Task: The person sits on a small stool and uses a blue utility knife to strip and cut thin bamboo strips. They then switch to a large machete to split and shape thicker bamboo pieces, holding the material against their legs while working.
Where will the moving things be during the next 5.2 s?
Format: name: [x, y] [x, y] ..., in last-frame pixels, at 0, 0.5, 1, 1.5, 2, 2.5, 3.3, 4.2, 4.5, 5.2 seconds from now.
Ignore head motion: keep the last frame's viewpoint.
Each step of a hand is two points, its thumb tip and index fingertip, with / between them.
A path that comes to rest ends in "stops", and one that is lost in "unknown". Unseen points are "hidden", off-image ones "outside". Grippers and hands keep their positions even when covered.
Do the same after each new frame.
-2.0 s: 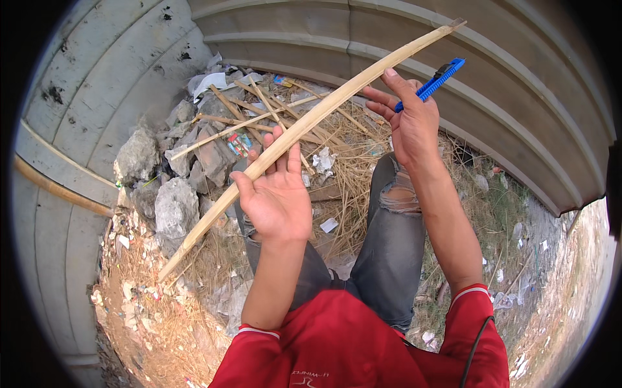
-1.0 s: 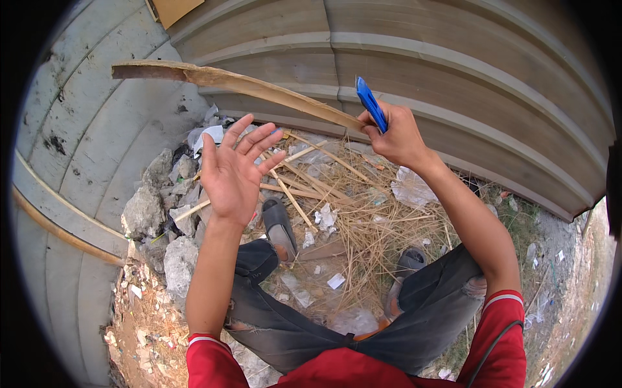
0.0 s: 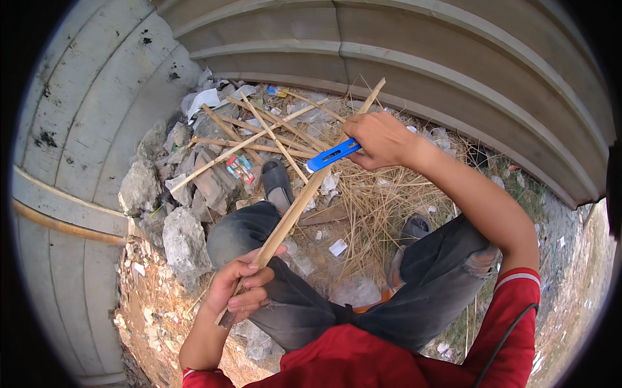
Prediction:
long thin bamboo strip: [311, 188] [294, 171] [291, 176] [306, 176] [311, 201] [321, 242] [304, 211] [356, 216] [366, 219] [337, 209]
blue utility knife: [334, 154] [325, 116] [356, 122] [383, 138] [339, 102] [448, 155] [472, 147] [375, 231] [393, 217] [335, 251]
left hand: [253, 266]/[281, 248] [257, 293]/[268, 265] [288, 256]/[295, 237] [310, 249]/[316, 232] [314, 281]/[321, 253] [317, 351]/[319, 322] [316, 315]/[316, 284] [354, 319]/[351, 287] [352, 308]/[360, 292] [323, 281]/[322, 274]
right hand: [353, 154]/[360, 139] [331, 126]/[336, 130] [362, 123]/[350, 123] [390, 144]/[391, 157] [336, 103]/[360, 124] [454, 150]/[434, 186] [470, 162]/[457, 158] [349, 245]/[360, 230] [359, 233]/[375, 218] [331, 257]/[337, 264]

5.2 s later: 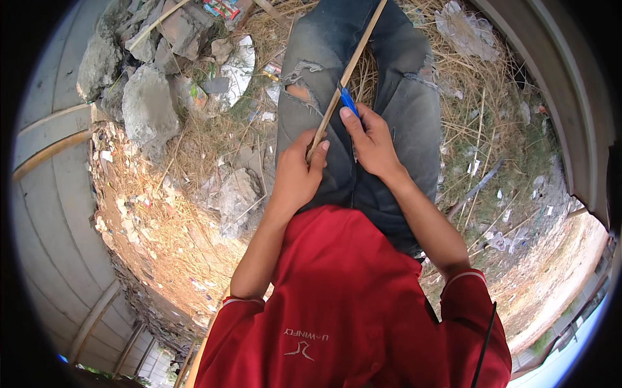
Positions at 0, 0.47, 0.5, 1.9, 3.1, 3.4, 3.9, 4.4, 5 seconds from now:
long thin bamboo strip: [362, 45] [362, 45] [363, 45] [377, 40] [338, 22] [339, 14] [363, 28] [338, 17] [340, 14]
blue utility knife: [349, 103] [330, 136] [328, 139] [493, 4] [358, 96] [337, 132] [419, 0] [338, 118] [371, 3]
left hand: [325, 144]/[324, 133] [313, 150]/[316, 136] [312, 150]/[316, 136] [310, 175]/[310, 152] [323, 143]/[318, 123] [320, 141]/[315, 120] [321, 164]/[317, 141] [319, 145]/[314, 124] [317, 154]/[311, 133]
right hand: [343, 110]/[347, 122] [324, 144]/[337, 149] [322, 149]/[335, 153] [489, 6]/[483, 26] [346, 98]/[362, 110] [324, 138]/[345, 137] outside/[421, 18] [328, 128]/[355, 125] [361, 1]/[379, 20]

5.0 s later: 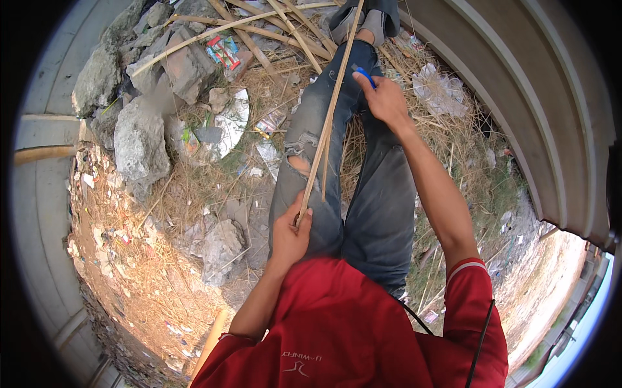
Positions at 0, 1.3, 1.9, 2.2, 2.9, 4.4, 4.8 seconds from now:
long thin bamboo strip: [338, 85] [340, 88] [345, 89] [339, 89] [337, 84] [350, 92] [347, 94]
blue utility knife: [365, 77] [319, 209] [358, 174] [319, 208] [365, 146] [328, 194] [330, 167]
left hand: [309, 213]/[303, 194] [309, 217]/[309, 200] [314, 212]/[313, 195] [307, 214]/[311, 200] [308, 216]/[309, 201] [307, 218]/[309, 224] [304, 219]/[308, 208]
right hand: [358, 75]/[369, 91] [317, 218]/[334, 210] [351, 179]/[369, 181] [313, 217]/[330, 209] [357, 151]/[375, 154] [323, 203]/[338, 196] [327, 175]/[345, 170]

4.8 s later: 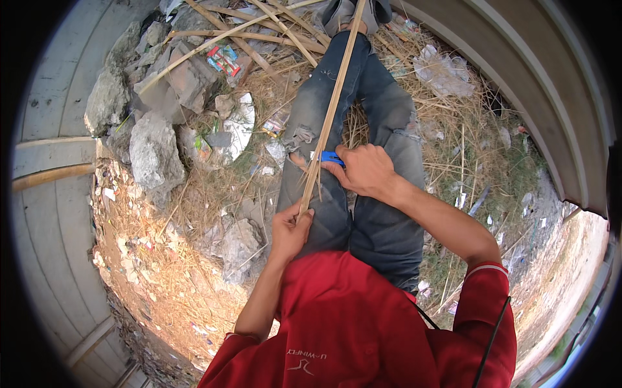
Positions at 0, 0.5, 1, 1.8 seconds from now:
long thin bamboo strip: [339, 84] [365, 95] [358, 97] [358, 99]
blue utility knife: [330, 158] [406, 56] [412, 76] [367, 110]
left hand: [311, 212]/[314, 201] [309, 230]/[309, 214] [303, 230]/[304, 215] [302, 231]/[305, 217]
right hand: [327, 166]/[346, 160] [399, 54]/[409, 71] [404, 76]/[417, 91] [357, 119]/[374, 123]

